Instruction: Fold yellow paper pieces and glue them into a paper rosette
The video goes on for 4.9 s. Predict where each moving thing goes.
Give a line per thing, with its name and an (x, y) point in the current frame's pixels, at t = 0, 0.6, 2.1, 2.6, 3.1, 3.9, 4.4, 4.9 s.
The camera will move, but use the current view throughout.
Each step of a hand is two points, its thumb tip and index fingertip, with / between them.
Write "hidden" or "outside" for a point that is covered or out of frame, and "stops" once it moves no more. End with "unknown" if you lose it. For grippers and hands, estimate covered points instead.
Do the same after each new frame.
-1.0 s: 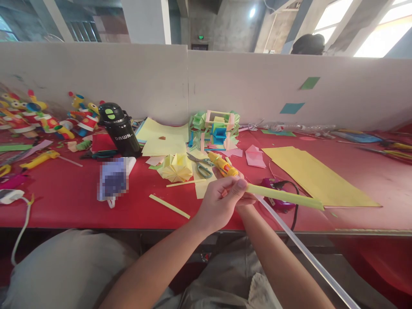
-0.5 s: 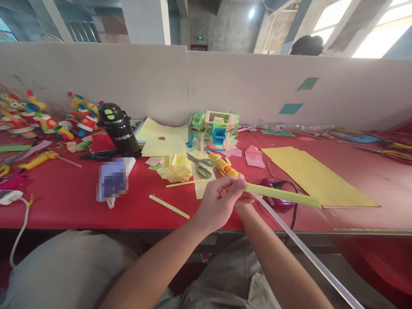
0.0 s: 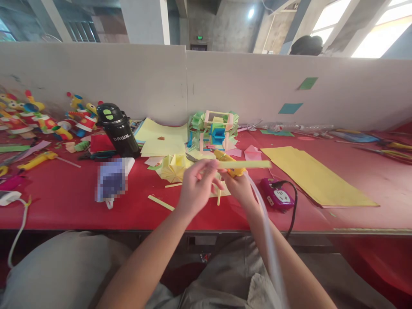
yellow hot glue gun: (230, 163) (231, 163) (227, 167) (225, 167) (225, 167) (246, 158) (242, 165) (226, 171)
rolled yellow paper stick: (241, 165) (201, 156) (197, 155) (197, 154) (197, 154) (196, 148) stops
left hand: (219, 160)/(223, 169) (191, 152)/(188, 169) (188, 150)/(189, 165) (188, 150)/(189, 165) (188, 150)/(189, 165) (183, 147)/(183, 163) (182, 147)/(182, 162) (180, 146)/(178, 164)
right hand: (219, 165)/(217, 169) (219, 166)/(220, 172) (215, 169)/(216, 176) (213, 170)/(214, 177) (213, 169)/(214, 174) (235, 160)/(242, 164) (242, 178)/(247, 168) (234, 180)/(233, 171)

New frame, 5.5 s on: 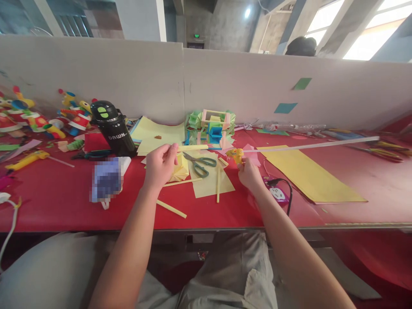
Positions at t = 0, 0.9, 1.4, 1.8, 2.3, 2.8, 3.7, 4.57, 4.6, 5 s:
rolled yellow paper stick: (192, 148) (192, 149) (198, 155) (196, 157) (200, 162) (196, 166) (193, 167) stops
left hand: (178, 145)/(176, 163) (178, 146)/(175, 162) (184, 151)/(180, 164) (181, 152)/(181, 157) (171, 169)/(168, 149) (177, 160)/(174, 153) (175, 159)/(170, 157) (179, 165)/(175, 153) (180, 165)/(175, 153) (180, 160)/(175, 153)
right hand: (240, 165)/(240, 160) (234, 176)/(235, 174) (213, 159)/(206, 153) (210, 157)/(207, 156) (212, 159)/(210, 162) (207, 162)/(206, 165) (204, 167)/(202, 167) (204, 168)/(201, 168) (204, 167)/(202, 167) (208, 162)/(203, 164)

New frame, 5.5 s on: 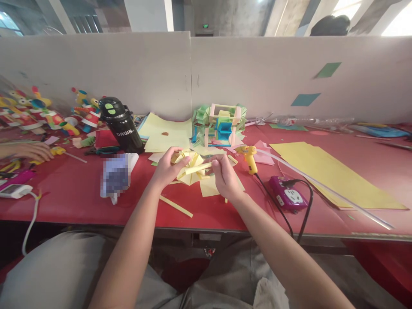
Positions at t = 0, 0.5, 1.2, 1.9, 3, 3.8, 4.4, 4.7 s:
left hand: (190, 157)/(184, 152) (187, 154)/(184, 153) (187, 154)/(181, 150) (189, 154)/(181, 146) (193, 157)/(185, 145) (176, 155)/(179, 146) (188, 165)/(190, 158) (188, 167)/(189, 157)
right hand: (214, 161)/(210, 164) (215, 159)/(215, 163) (212, 163)/(212, 163) (203, 167)/(200, 167) (198, 170)/(195, 171) (204, 163)/(205, 164) stops

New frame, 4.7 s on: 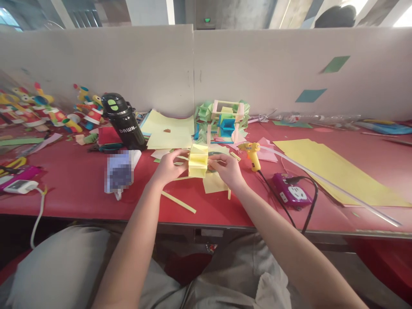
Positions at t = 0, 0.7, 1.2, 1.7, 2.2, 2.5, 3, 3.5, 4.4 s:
rolled yellow paper stick: (198, 160) hidden hidden hidden hidden hidden hidden hidden (206, 155)
right hand: (207, 160)/(209, 160) (206, 162)/(206, 160) (208, 162)/(206, 160) (207, 163)/(206, 161) (210, 157)/(209, 159) (210, 158)/(212, 159) (209, 161)/(210, 163) (208, 161)/(209, 161) (210, 154)/(210, 151)

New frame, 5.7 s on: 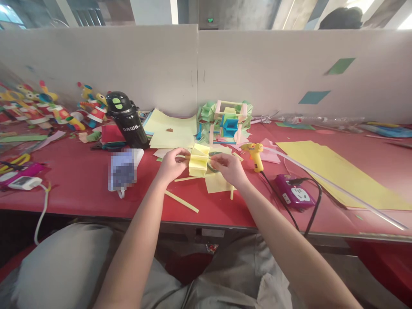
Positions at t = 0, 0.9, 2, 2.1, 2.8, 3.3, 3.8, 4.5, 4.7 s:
left hand: (191, 161)/(191, 157) (191, 161)/(191, 157) (195, 162)/(190, 141) (196, 164)/(193, 142) (196, 165)/(192, 140) (194, 164)/(193, 148) (196, 164)/(194, 147) stops
right hand: (210, 161)/(211, 161) (208, 160)/(210, 162) (207, 159)/(202, 145) (200, 169)/(204, 144) (202, 168)/(202, 146) (203, 172)/(204, 145) (203, 174)/(202, 152) (203, 169)/(202, 151) (207, 161)/(210, 143)

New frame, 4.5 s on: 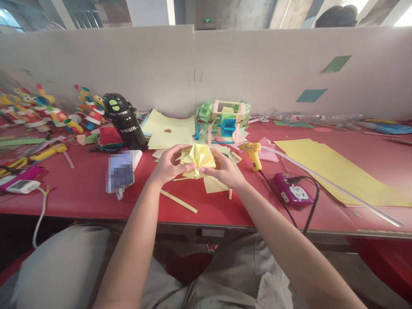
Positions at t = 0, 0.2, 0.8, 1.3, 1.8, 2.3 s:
yellow hot glue gun: (253, 152) (253, 152) (253, 152) (244, 140) (220, 145) (220, 144)
folded yellow paper rosette: (198, 160) (195, 161) (189, 155) (193, 158) stops
left hand: (196, 167)/(193, 148) (196, 167)/(192, 148) (190, 158)/(184, 144) (194, 161)/(189, 146) stops
right hand: (200, 169)/(200, 152) (205, 161)/(207, 143) (250, 165)/(259, 163) (241, 148)/(242, 146) (221, 154)/(220, 150) (221, 154)/(219, 148)

